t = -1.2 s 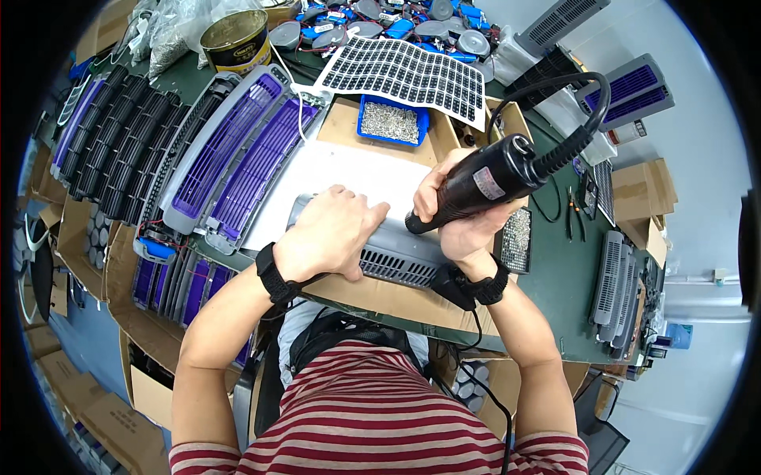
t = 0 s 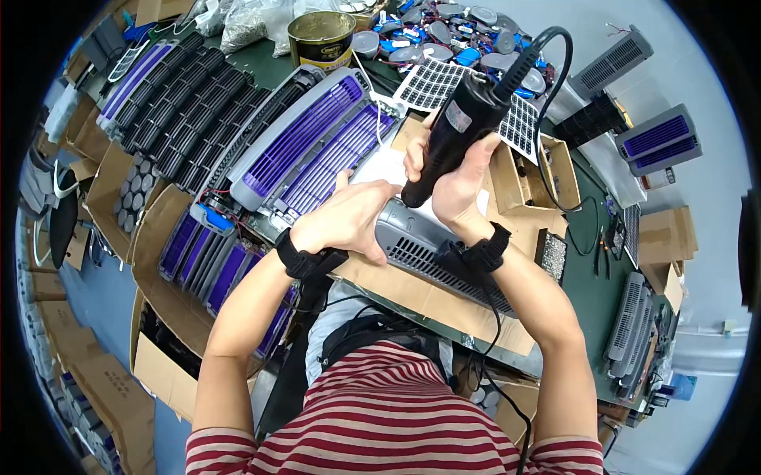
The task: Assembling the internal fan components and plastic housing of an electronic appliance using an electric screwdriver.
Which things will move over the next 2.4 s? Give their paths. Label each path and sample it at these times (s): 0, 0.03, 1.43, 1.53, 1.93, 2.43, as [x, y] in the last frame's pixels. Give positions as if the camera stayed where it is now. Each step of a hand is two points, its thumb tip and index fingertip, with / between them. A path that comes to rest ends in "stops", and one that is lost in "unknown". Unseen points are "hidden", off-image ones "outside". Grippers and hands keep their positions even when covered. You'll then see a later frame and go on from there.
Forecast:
black electric screwdriver: [455, 134] [451, 134] [580, 300] [593, 307] stops
gray tower fan with purple grille: [422, 248] [422, 249] [453, 260] [451, 259] [478, 262] [514, 300]
left hand: [377, 259]/[395, 188] [378, 260]/[395, 190] [373, 251]/[402, 202] [371, 250]/[399, 200] [390, 207]/[392, 170] [462, 226]/[467, 216]
right hand: [501, 135]/[417, 124] [499, 145]/[414, 131] [570, 288]/[585, 275] [546, 295]/[573, 268] [523, 323]/[549, 277] [572, 334]/[567, 313]

